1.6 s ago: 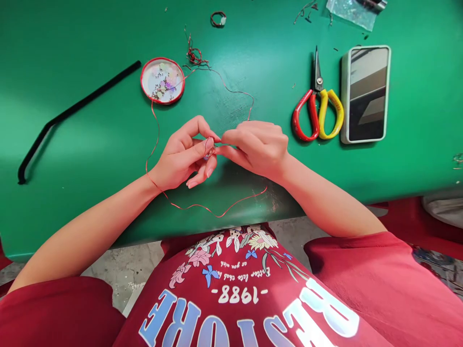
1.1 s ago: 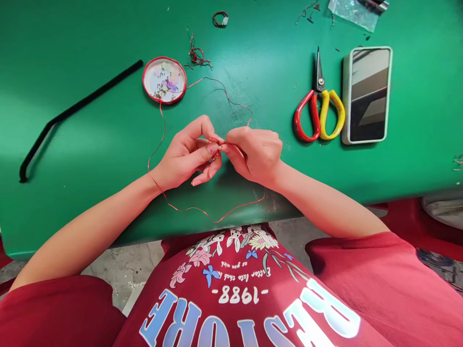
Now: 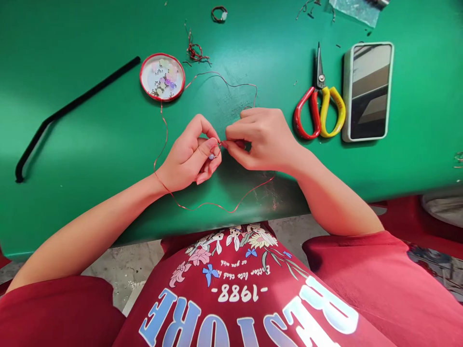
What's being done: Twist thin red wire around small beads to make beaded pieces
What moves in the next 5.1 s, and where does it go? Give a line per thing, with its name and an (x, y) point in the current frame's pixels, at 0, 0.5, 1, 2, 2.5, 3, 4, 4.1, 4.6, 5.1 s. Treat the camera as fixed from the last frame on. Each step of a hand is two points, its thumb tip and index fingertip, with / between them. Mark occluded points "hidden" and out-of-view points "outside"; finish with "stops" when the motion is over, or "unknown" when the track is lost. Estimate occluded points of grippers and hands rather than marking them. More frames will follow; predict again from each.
red wire ring with beads and long wire tails: (215, 152) (215, 150) (220, 156) (225, 164) (225, 168) (219, 158) (217, 149) (216, 148) (218, 154) (217, 152)
left hand: (230, 138)/(213, 144) (228, 135)/(212, 142) (228, 146)/(217, 150) (235, 159)/(221, 162) (243, 161)/(218, 156) (236, 145)/(216, 148) (233, 131)/(214, 143) (233, 132)/(214, 144) (234, 140)/(218, 152) (233, 141)/(216, 150)
right hand: (226, 139)/(239, 151) (234, 120)/(241, 130) (227, 150)/(212, 140) (226, 160)/(238, 159) (230, 163)/(230, 165) (215, 152)/(226, 151) (213, 135)/(226, 154) (214, 134)/(223, 147) (220, 145)/(229, 150) (220, 145)/(227, 155)

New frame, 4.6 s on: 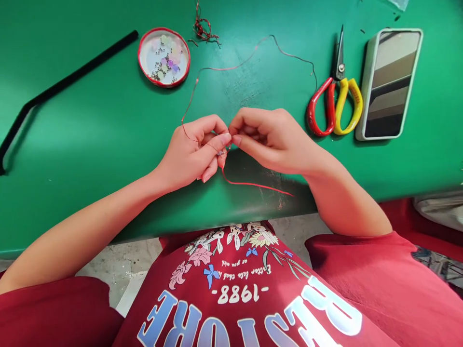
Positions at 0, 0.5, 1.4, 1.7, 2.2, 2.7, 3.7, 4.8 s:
left hand: (245, 134)/(226, 147) (244, 134)/(223, 144) (229, 132)/(228, 140) (234, 151)/(237, 132) (240, 166)/(235, 143) (231, 152)/(228, 146) (236, 153)/(232, 136) (236, 156)/(228, 146)
right hand: (228, 139)/(238, 145) (227, 139)/(234, 150) (217, 148)/(233, 146) (220, 145)/(237, 146) (225, 147)/(245, 149) (221, 150)/(242, 148) (223, 145)/(244, 144) (219, 151)/(240, 149)

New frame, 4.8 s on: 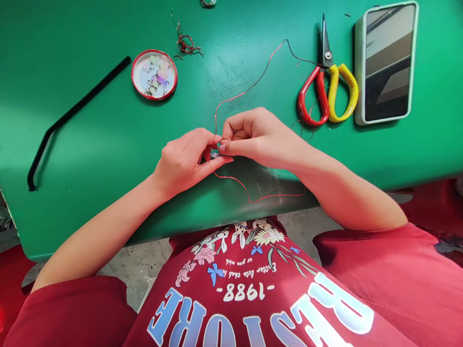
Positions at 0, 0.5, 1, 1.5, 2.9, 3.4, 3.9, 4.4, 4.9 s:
red wire ring with beads and long wire tails: (216, 150) (218, 147) (214, 145) (213, 147) (213, 148) (210, 142) stops
left hand: (228, 156)/(219, 147) (222, 151)/(222, 143) (225, 134)/(216, 140) (228, 136)/(209, 145) (221, 142)/(207, 147) (217, 131)/(211, 135) (212, 125)/(207, 133) stops
right hand: (211, 153)/(229, 148) (214, 149)/(232, 145) (220, 138)/(230, 143) (219, 134)/(225, 144) (223, 142)/(227, 151) (219, 132)/(218, 141) (290, 85)/(272, 88) (277, 103)/(276, 108) (214, 133)/(228, 133)

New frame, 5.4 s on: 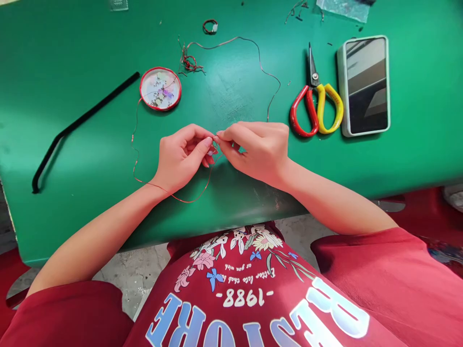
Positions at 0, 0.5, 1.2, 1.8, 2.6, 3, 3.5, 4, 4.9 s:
red wire ring with beads and long wire tails: (212, 147) (212, 145) (213, 144) (217, 146) (223, 163) (219, 160) (217, 158) (214, 159) (221, 170)
left hand: (221, 137)/(214, 143) (218, 133)/(210, 137) (220, 132)/(212, 135) (227, 140)/(219, 139) (231, 161)/(228, 160) (224, 150)/(226, 152) (225, 149)/(225, 152) (221, 148)/(224, 151) (232, 161)/(227, 165)
right hand: (218, 135)/(223, 145) (225, 139)/(222, 145) (210, 143)/(213, 142) (221, 136)/(218, 142) (250, 106)/(240, 102) (232, 142)/(206, 118) (227, 154)/(245, 155) (230, 129)/(250, 130) (265, 94)/(259, 70)

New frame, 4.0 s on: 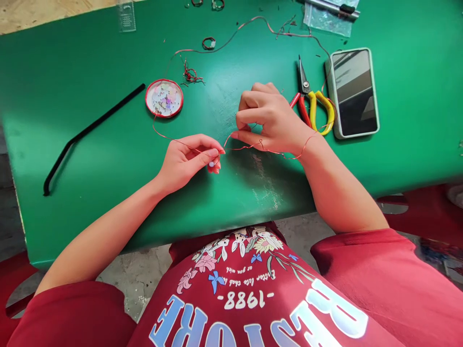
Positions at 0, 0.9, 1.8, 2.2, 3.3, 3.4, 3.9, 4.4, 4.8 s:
red wire ring with beads and long wire tails: (215, 161) (221, 171) (216, 160) (214, 157) (216, 157) (216, 158) (218, 159) (215, 159) (219, 162)
left hand: (221, 150)/(224, 153) (231, 162)/(227, 166) (226, 154)/(223, 157) (221, 147)/(218, 152) (219, 147)/(222, 151) (220, 147)/(222, 152) (222, 149)/(222, 153) (221, 149)/(224, 152) (227, 154)/(225, 159)
right hand: (229, 133)/(248, 134) (261, 101)/(254, 80) (225, 162)/(222, 151) (229, 131)/(244, 133) (223, 132)/(234, 139) (229, 120)/(239, 127) (224, 152)/(211, 146) (220, 132)/(238, 135) (240, 103)/(239, 102)

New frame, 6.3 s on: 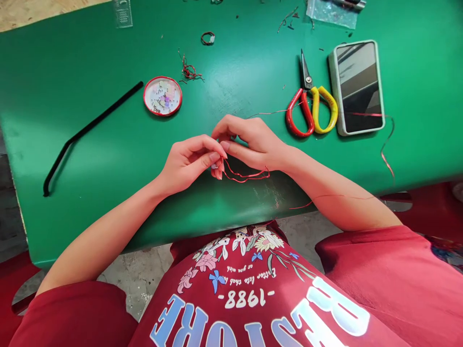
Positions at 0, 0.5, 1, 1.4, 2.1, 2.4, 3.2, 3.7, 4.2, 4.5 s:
red wire ring with beads and long wire tails: (218, 163) (216, 161) (219, 167) (219, 163) (214, 159) (213, 157) (220, 156) (214, 153) stops
left hand: (223, 152)/(225, 158) (222, 148)/(226, 152) (222, 157)/(231, 161) (223, 152)/(227, 157) (216, 146)/(218, 152) (218, 145)/(219, 147) (226, 146)/(225, 150) (219, 140)/(210, 144) (216, 141)/(210, 146) (217, 143)/(212, 148)
right hand: (219, 142)/(210, 143) (218, 126)/(227, 136) (223, 118)/(232, 127) (226, 119)/(229, 125) (214, 154)/(227, 153) (211, 152)/(235, 148) (225, 147)/(238, 153) (214, 147)/(225, 148) (218, 147)/(220, 146) (214, 152)/(218, 145)

